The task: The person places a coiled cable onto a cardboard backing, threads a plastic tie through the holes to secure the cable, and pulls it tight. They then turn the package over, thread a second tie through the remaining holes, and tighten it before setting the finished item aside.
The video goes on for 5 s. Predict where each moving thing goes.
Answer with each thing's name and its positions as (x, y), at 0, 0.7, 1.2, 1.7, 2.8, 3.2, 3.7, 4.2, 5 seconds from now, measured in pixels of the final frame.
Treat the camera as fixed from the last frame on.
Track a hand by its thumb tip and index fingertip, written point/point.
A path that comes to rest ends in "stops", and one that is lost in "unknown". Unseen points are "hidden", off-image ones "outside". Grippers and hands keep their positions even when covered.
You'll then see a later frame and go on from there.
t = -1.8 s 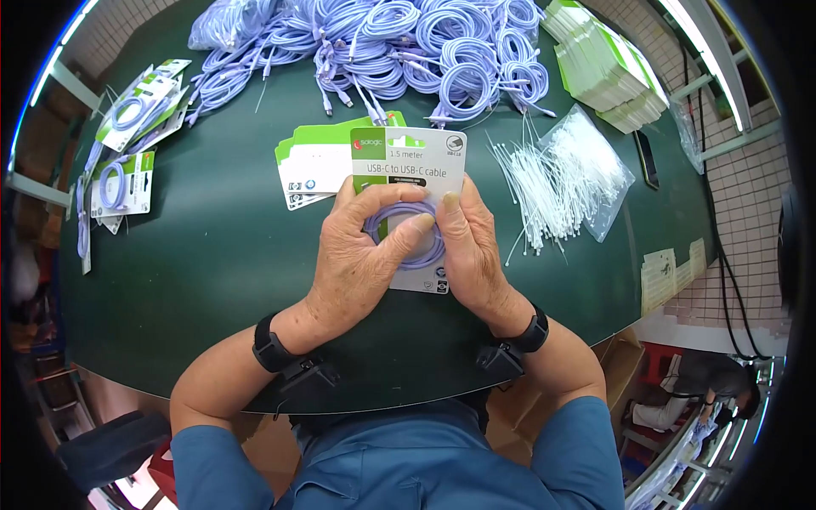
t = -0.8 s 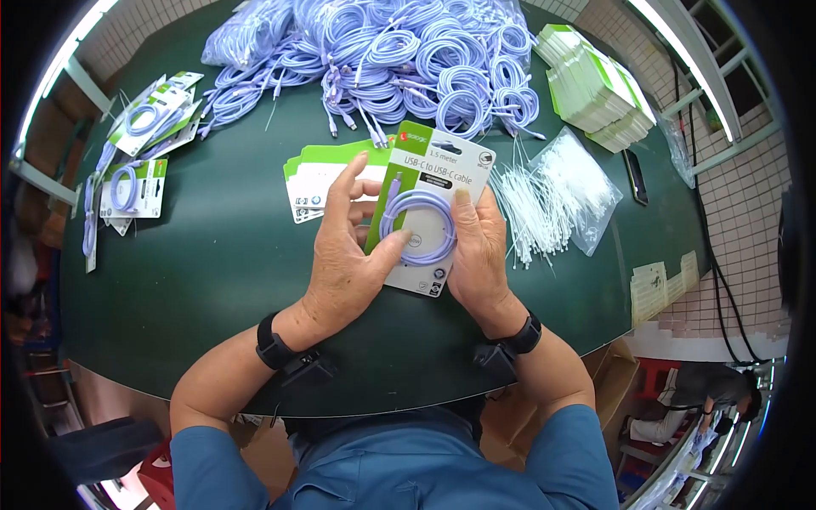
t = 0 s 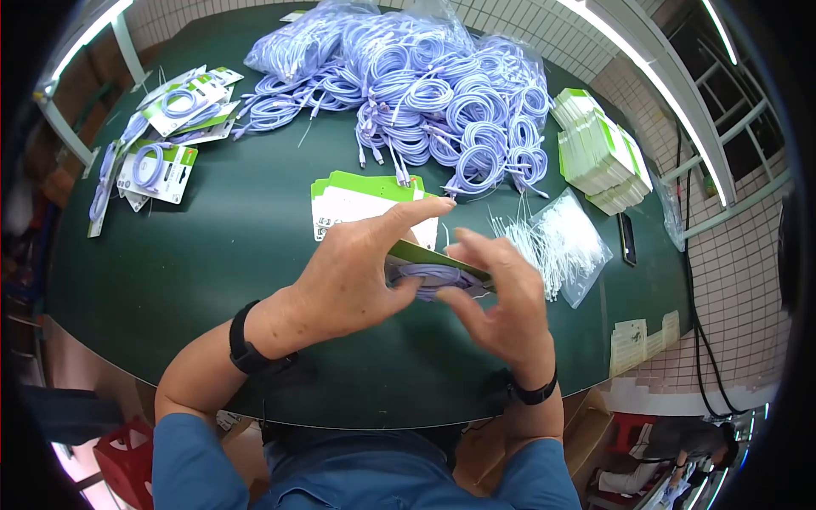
green and white backing card: (440, 264) (416, 261) (420, 272) (417, 275) (416, 256) (410, 251) (424, 250) (417, 236) (414, 223)
coiled lavender cable: (433, 280) (418, 266) (420, 275) (419, 275) (416, 259) (414, 255) (425, 260) hidden hidden
white zip tie: hidden hidden hidden hidden hidden hidden hidden (526, 227) (471, 244)
left hand: (412, 279)/(437, 203) (416, 254)/(407, 220) (417, 260)/(400, 241) (409, 260)/(404, 200) (405, 244)/(407, 223) (405, 240)/(406, 220) (410, 256)/(413, 224) (412, 260)/(400, 227) (403, 239)/(403, 218)
right hand: (455, 278)/(478, 228) (430, 273)/(435, 249) (432, 262)/(448, 231) (431, 263)/(451, 234) (493, 230)/(502, 222) (502, 241)/(510, 242) (509, 237)/(515, 235) (521, 222)/(525, 219) (462, 234)/(462, 236)

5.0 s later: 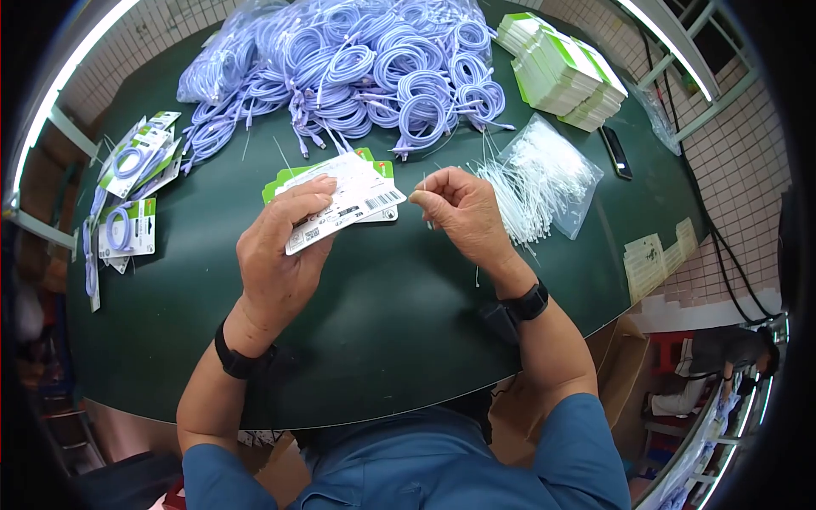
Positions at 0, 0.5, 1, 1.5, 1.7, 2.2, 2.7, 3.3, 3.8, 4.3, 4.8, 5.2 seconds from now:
green and white backing card: (340, 201) (336, 201) (333, 196) (324, 201) (332, 205) (335, 207) (370, 279) (393, 291) (362, 271) (365, 278) (372, 257) (365, 250)
coiled lavender cable: hidden hidden hidden hidden hidden hidden hidden (393, 304) (358, 274) (364, 279) (374, 258) (367, 256)
white zip tie: (427, 201) (439, 215) (435, 220) (427, 258) (439, 262) (415, 272) (443, 276) (420, 209) (405, 224) (390, 238) (375, 253) (368, 261)
left hand: (337, 221)/(325, 201) (344, 228)/(331, 207) (345, 228)/(334, 212) (342, 239)/(325, 235) (348, 247)/(330, 245) (350, 251)/(334, 246) (383, 300)/(373, 297) (385, 268)/(384, 258) (341, 221)/(354, 216) (352, 235)/(359, 219) (360, 246)/(360, 210) (343, 241)/(345, 200)
right hand: (414, 194)/(416, 196) (425, 191)/(426, 190) (421, 199)/(414, 191) (395, 252)/(394, 241) (391, 253)/(400, 244) (380, 260)/(385, 251) (413, 298)/(410, 286) (411, 240)/(399, 241) (399, 249)/(396, 237) (383, 262)/(370, 257) (387, 271)/(385, 270) (373, 299)/(386, 303)

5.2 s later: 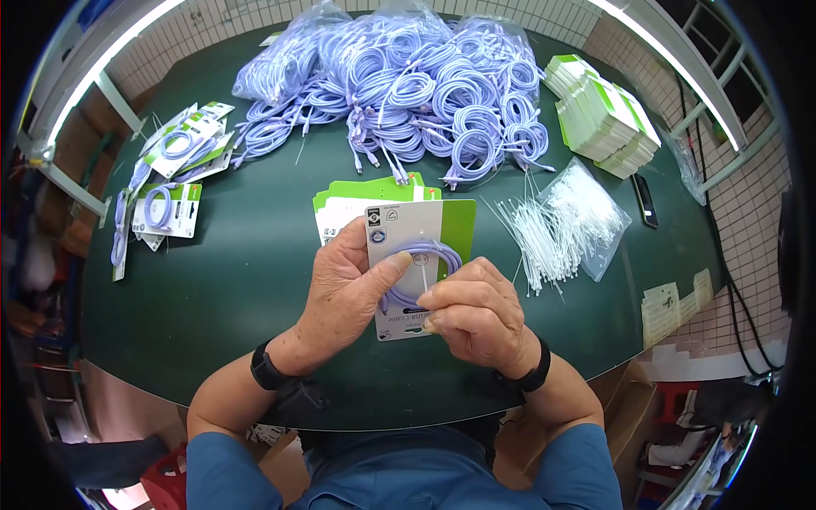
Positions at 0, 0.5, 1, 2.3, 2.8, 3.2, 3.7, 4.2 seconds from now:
green and white backing card: (420, 269) (415, 268) (416, 273) (426, 287) stops
coiled lavender cable: (421, 274) (417, 271) (417, 274) (425, 291) stops
white zip tie: (425, 279) (423, 278) (421, 279) (448, 263) (436, 269) (436, 271) (436, 279) (440, 279)
left hand: (401, 258)/(406, 220) (400, 252)/(406, 218) (401, 255)/(408, 225) (420, 273)/(426, 246) (418, 271)/(425, 244) (417, 271)/(423, 246) (419, 272)/(424, 245) (422, 278)/(426, 246)
right hand: (423, 314)/(437, 318) (422, 320)/(442, 323) (421, 313)/(437, 318) (450, 281)/(437, 276) (446, 282)/(436, 279) (442, 277)/(434, 273) (442, 270)/(438, 267) (445, 264)/(447, 260)

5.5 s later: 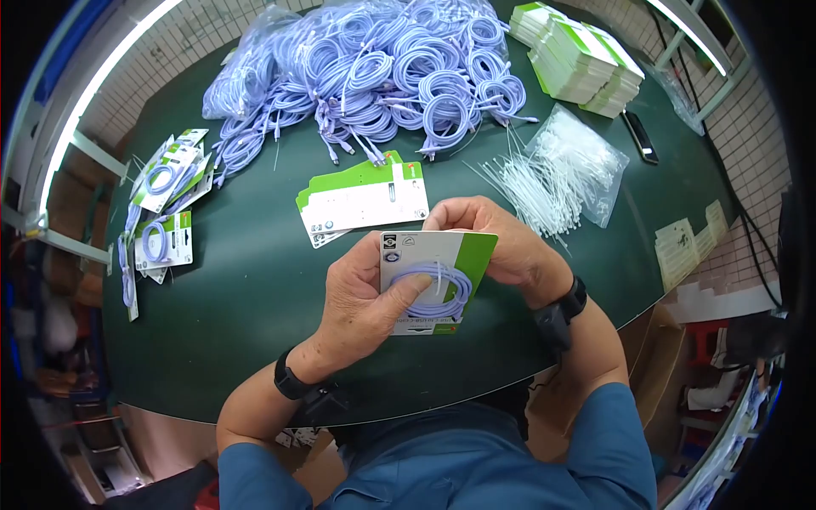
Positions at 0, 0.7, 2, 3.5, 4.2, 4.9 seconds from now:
green and white backing card: (432, 282) (429, 293) (402, 299) (389, 229) stops
coiled lavender cable: (431, 291) (427, 300) (409, 302) (393, 254) (400, 247) (397, 246)
left hand: (426, 280)/(424, 244) (432, 285)/(417, 259) (416, 270)/(410, 212) (396, 241)/(391, 216) (401, 236)/(392, 214) (400, 232)/(383, 197)
right hand: (434, 237)/(425, 238) (420, 232)/(435, 232) (424, 288)/(392, 218) (403, 253)/(404, 218) (414, 234)/(422, 192) (415, 226)/(420, 213)

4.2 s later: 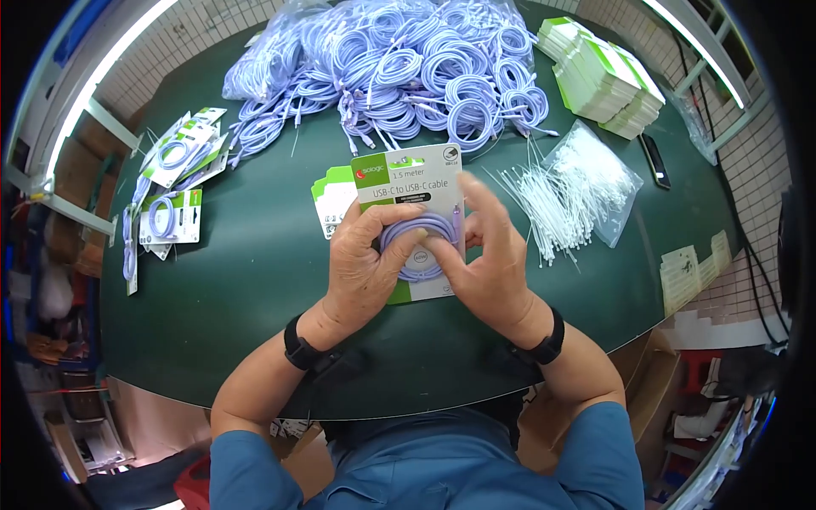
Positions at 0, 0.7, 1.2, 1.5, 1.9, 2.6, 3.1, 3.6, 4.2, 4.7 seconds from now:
green and white backing card: (412, 224) (410, 225) (415, 221) (419, 229) (423, 227) (420, 229) (414, 227) (412, 220) (382, 198) (378, 154)
coiled lavender cable: (418, 246) (415, 244) (419, 241) (417, 248) (420, 247) (419, 245) (412, 243) (409, 239) (389, 222) (397, 186)
left hand: (420, 235)/(413, 212) (419, 231)/(407, 194) (415, 233)/(409, 199) (418, 236)/(410, 205) (423, 233)/(412, 207) (421, 228)/(408, 204) (415, 224)/(402, 199) (413, 223)/(399, 194) (388, 208)/(369, 186) (397, 175)/(381, 158)
right hand: (434, 234)/(446, 193) (434, 227)/(442, 214) (436, 226)/(445, 211) (435, 229)/(442, 217) (438, 230)/(448, 225) (440, 224)/(451, 220) (431, 225)/(443, 223) (435, 225)/(442, 219) (422, 226)/(430, 210) (427, 178)/(434, 166)

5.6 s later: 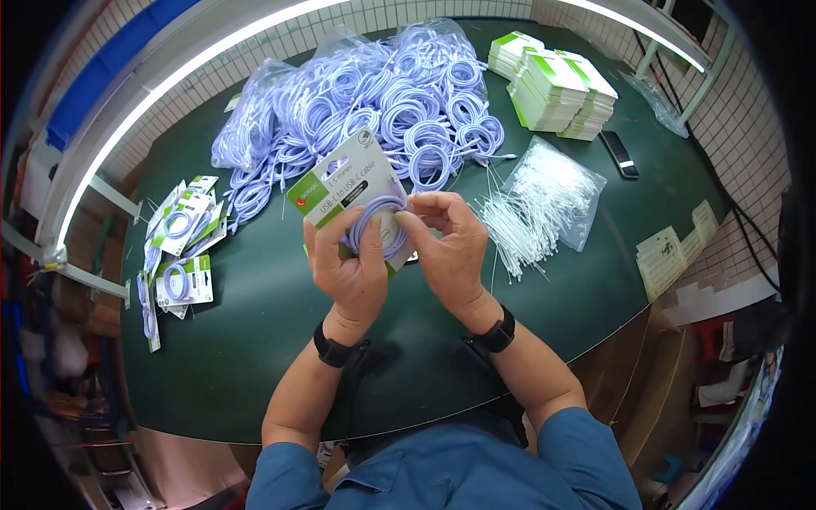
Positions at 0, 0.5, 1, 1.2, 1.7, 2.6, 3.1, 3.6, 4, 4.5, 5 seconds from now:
green and white backing card: (358, 209) (363, 212) (366, 215) (364, 215) (366, 214) (366, 217) (370, 217) (361, 206) (396, 219) (409, 206) (394, 211)
coiled lavender cable: (379, 228) (383, 230) (386, 232) (384, 231) (385, 233) (386, 236) (387, 236) (375, 224) (399, 235) (404, 224) (383, 232)
left hand: (376, 220)/(357, 212) (380, 223)/(362, 212) (385, 225)/(365, 216) (383, 224)/(364, 215) (379, 229)/(358, 220) (384, 231)/(367, 226) (387, 228)/(372, 218) (370, 212)/(354, 192) (397, 227)/(378, 187) (398, 237)/(359, 207) (369, 222)/(347, 219)
right hand: (401, 218)/(411, 209) (403, 225)/(410, 210) (403, 224)/(409, 211) (402, 224)/(408, 212) (406, 225)/(410, 212) (404, 224)/(410, 213) (406, 222)/(415, 217) (412, 217)/(416, 212) (421, 207)/(406, 200) (441, 206)/(423, 195) (415, 228)/(408, 205)

